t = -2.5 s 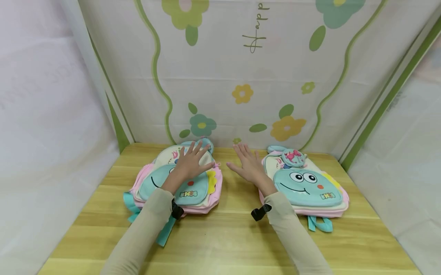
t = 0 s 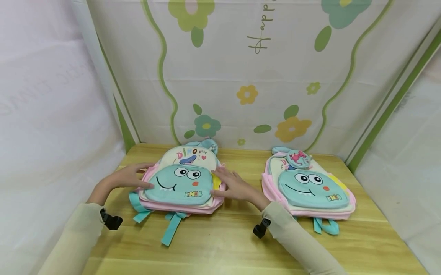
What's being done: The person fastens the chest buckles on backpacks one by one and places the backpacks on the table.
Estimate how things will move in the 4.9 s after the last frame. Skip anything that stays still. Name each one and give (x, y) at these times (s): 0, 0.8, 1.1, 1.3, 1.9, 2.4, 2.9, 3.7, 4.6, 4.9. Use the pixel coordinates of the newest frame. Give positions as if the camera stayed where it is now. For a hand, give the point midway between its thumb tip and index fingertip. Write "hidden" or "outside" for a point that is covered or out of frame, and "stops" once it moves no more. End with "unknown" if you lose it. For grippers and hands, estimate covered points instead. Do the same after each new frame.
pink and teal dinosaur backpack: (183, 179) (192, 179) (200, 178) (204, 178) (206, 178) (207, 177) (212, 176) (212, 177) (213, 173) (213, 171)
left hand: (152, 176) (160, 181) (167, 182) (171, 182) (175, 184) (175, 185) (182, 188) (184, 189) (189, 188) (191, 187)
right hand: (211, 182) (225, 192) (235, 189) (240, 189) (239, 186) (237, 187) (241, 171) (236, 167) (226, 155) (218, 150)

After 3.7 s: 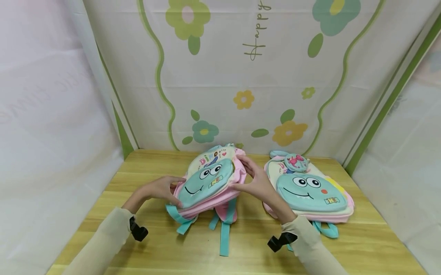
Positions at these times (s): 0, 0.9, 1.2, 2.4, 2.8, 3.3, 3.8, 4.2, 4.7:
pink and teal dinosaur backpack: (209, 180) (211, 176) (211, 174) (209, 166) (208, 166) (211, 166) (210, 165) (209, 165) (205, 164)
left hand: (183, 193) (188, 192) (189, 191) (202, 194) (204, 198) (204, 195) (193, 165) (187, 141) (189, 140)
right hand: (233, 170) (223, 158) (215, 153) (191, 144) (189, 145) (196, 144) (197, 147) (194, 148) (192, 151)

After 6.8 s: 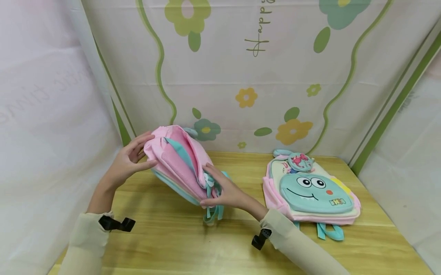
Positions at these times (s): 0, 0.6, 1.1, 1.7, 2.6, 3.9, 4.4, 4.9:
pink and teal dinosaur backpack: (181, 165) (178, 166) (178, 169) (180, 173) (185, 177) (191, 178) (195, 179) (195, 178)
left hand: (152, 151) (148, 154) (145, 158) (147, 166) (151, 176) (158, 187) (162, 190) (163, 191)
right hand: (201, 185) (208, 189) (207, 190) (211, 191) (215, 192) (219, 192) stops

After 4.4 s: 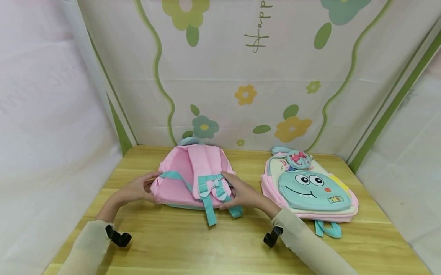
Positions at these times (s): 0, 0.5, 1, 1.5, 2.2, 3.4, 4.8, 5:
left hand: (159, 188) (160, 189) (160, 188) (161, 181) (193, 172) (211, 179) (203, 182) (200, 182)

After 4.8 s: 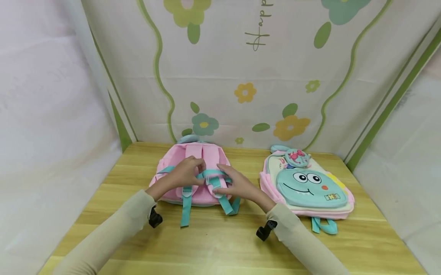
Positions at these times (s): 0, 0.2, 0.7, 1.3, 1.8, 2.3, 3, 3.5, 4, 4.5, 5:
left hand: (203, 179) (200, 179) (196, 177) (189, 178) (186, 179) (183, 178) (177, 179) (177, 181) (177, 181) (182, 179) (188, 178)
right hand: (216, 178) (214, 178) (212, 179) (209, 181) (197, 185) (195, 186) (195, 186) (195, 186) (196, 184) (202, 181) (207, 179)

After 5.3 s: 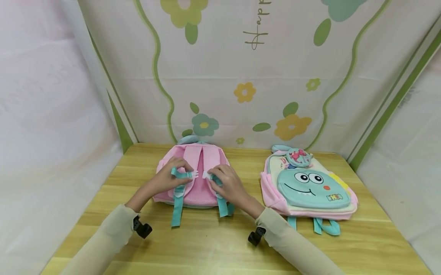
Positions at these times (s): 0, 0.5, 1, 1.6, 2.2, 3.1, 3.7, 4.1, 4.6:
left hand: (190, 178) (191, 175) (188, 169) (192, 171) (192, 173) stops

